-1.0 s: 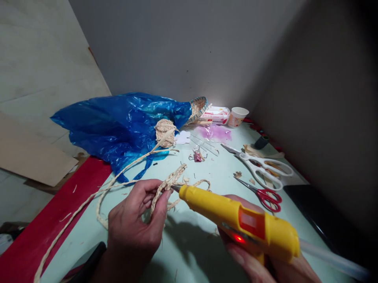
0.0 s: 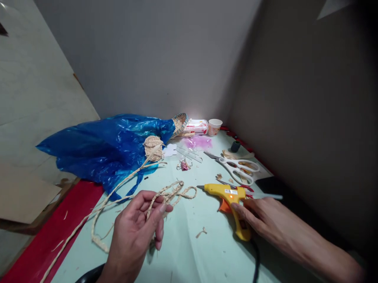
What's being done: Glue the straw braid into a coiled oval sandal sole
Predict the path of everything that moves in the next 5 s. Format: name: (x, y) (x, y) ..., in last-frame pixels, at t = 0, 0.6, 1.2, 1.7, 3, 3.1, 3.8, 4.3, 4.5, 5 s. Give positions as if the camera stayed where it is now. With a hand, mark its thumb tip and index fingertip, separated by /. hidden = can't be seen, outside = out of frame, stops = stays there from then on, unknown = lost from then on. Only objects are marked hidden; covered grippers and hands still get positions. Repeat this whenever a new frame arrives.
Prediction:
long straw braid with looped end: (165, 195) (180, 208) (179, 208) (180, 207) (179, 205) (179, 205) (180, 206) (182, 213) (186, 215) (187, 207)
left hand: (166, 201)/(161, 204) (180, 209)/(169, 214) (173, 210)/(173, 203) (174, 211)/(172, 206) (170, 204)/(173, 199) (170, 204)/(173, 199) (172, 205)/(178, 201) (173, 206)/(180, 207) (177, 207)/(184, 207) (189, 208)/(193, 187)
right hand: (231, 206)/(250, 227) (200, 211)/(189, 198) (202, 211)/(192, 205) (199, 211)/(192, 200) (186, 204)/(188, 206) (186, 205)/(189, 210) (187, 205)/(184, 199) (186, 212)/(188, 227) (190, 204)/(185, 206) (195, 211)/(194, 219)

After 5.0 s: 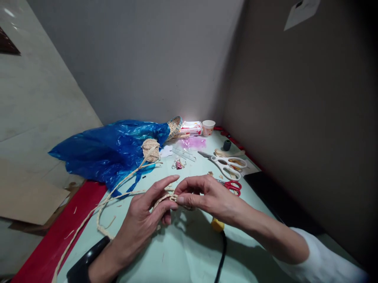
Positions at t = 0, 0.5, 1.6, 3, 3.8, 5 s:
long straw braid with looped end: (172, 197) (180, 191) (182, 140) (180, 148) (145, 160) (109, 156)
left hand: (174, 197)/(179, 180) (173, 191)/(184, 171) (179, 172)/(170, 144) (183, 159)/(187, 164) (151, 162)/(154, 168) (116, 159)/(121, 164)
right hand: (177, 198)/(177, 205) (174, 192)/(178, 203) (185, 130)/(185, 139) (182, 133)/(184, 141) (186, 132)/(180, 140) (154, 153)/(157, 149)

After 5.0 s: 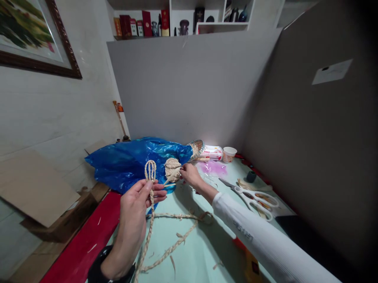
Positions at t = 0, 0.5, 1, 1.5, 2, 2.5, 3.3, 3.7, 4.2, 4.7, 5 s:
long straw braid with looped end: (151, 175) (150, 173) (155, 174) (162, 179) (164, 178) (163, 179) (164, 178) (162, 177) (173, 185) (185, 194) (188, 205)
small woven straw sandal: (172, 169) (171, 169) (190, 148) (167, 171) (168, 171) (167, 172) (168, 171) (183, 170) (188, 177) stops
left hand: (157, 179)/(158, 183) (156, 178)/(157, 182) (163, 180)/(161, 183) (170, 183)/(169, 188) (169, 184)/(170, 187) (168, 183)/(169, 184) (168, 184)/(170, 185) (167, 184)/(168, 189) (177, 191)/(178, 198) (196, 205)/(197, 211) (192, 215)/(199, 224)
right hand: (176, 173)/(178, 169) (174, 167)/(176, 164) (192, 154)/(194, 149) (174, 182)/(176, 186) (178, 184)/(178, 186) (177, 185)/(177, 187) (174, 183)/(174, 184) (185, 172)/(187, 168) (190, 165)/(187, 159) (190, 204)/(194, 205) (190, 220)/(201, 223)

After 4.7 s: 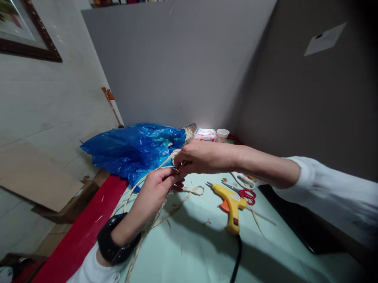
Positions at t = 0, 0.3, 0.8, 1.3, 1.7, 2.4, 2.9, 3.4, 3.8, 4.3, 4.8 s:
long straw braid with looped end: (175, 167) (178, 177) (181, 186) (189, 170) (179, 158) (181, 162) (182, 163) (181, 163) (181, 162) (182, 168) (180, 168)
left hand: (185, 175)/(186, 180) (182, 184)/(188, 190) (191, 186)/(188, 198) (171, 187)/(171, 194) (174, 176)/(174, 178) (184, 165)/(177, 165) (183, 167)/(178, 168) (183, 167)/(181, 168) (183, 167)/(183, 167) (186, 169)/(181, 172) (184, 170)/(180, 176)
right hand: (179, 175)/(183, 176) (180, 188)/(190, 190) (187, 189)/(201, 194) (197, 169)/(205, 178) (193, 154)/(194, 165) (185, 162)/(186, 174) (186, 164)/(184, 176) (185, 167)/(181, 177) (185, 166)/(182, 175) (184, 168)/(180, 175) (182, 171)/(178, 177)

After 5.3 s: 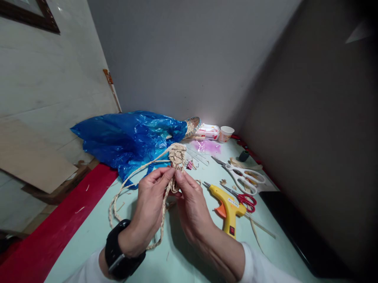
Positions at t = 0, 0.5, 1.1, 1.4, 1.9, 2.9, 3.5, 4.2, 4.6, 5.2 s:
long straw braid with looped end: (177, 169) (191, 179) (202, 186) (206, 196) (204, 200) (200, 202) (205, 196) (206, 192) (208, 194) (205, 192)
left hand: (179, 169)/(177, 171) (190, 177)/(191, 181) (206, 194)/(203, 191) (207, 200)/(207, 199) (200, 213)/(196, 202) (197, 198)/(197, 189) (202, 199)/(207, 196) (199, 192)/(201, 185) (201, 197)/(204, 190) (200, 195)/(203, 187)
right hand: (176, 170)/(172, 178) (186, 182)/(180, 185) (196, 187)/(191, 188) (199, 200)/(198, 194) (200, 211)/(199, 200) (208, 195)/(205, 196) (209, 196)/(205, 194) (214, 196)/(210, 184) (215, 192)/(214, 189) (215, 190)/(211, 185)

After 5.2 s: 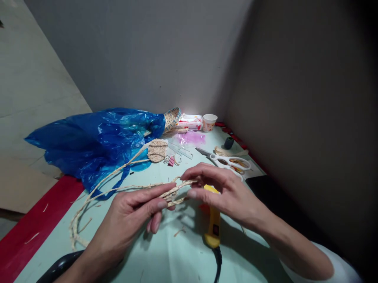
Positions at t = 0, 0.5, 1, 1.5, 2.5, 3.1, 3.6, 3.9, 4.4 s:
long straw braid with looped end: (176, 193) (171, 206) (173, 211) (170, 224) (179, 204) (178, 210) (177, 194) stops
left hand: (170, 198)/(176, 187) (173, 206)/(177, 191) (174, 200)/(173, 208) (178, 205)/(178, 218) (172, 207)/(181, 222) (178, 209)/(183, 225) (174, 201)/(172, 219) (174, 200)/(172, 217) (172, 198)/(177, 214)
right hand: (186, 190)/(182, 184) (183, 214)/(174, 199) (181, 215)/(175, 209) (177, 218)/(176, 220) (186, 204)/(178, 193) (188, 206)/(184, 203) (184, 202)/(180, 194) (178, 199)/(181, 200) (178, 196)/(181, 200)

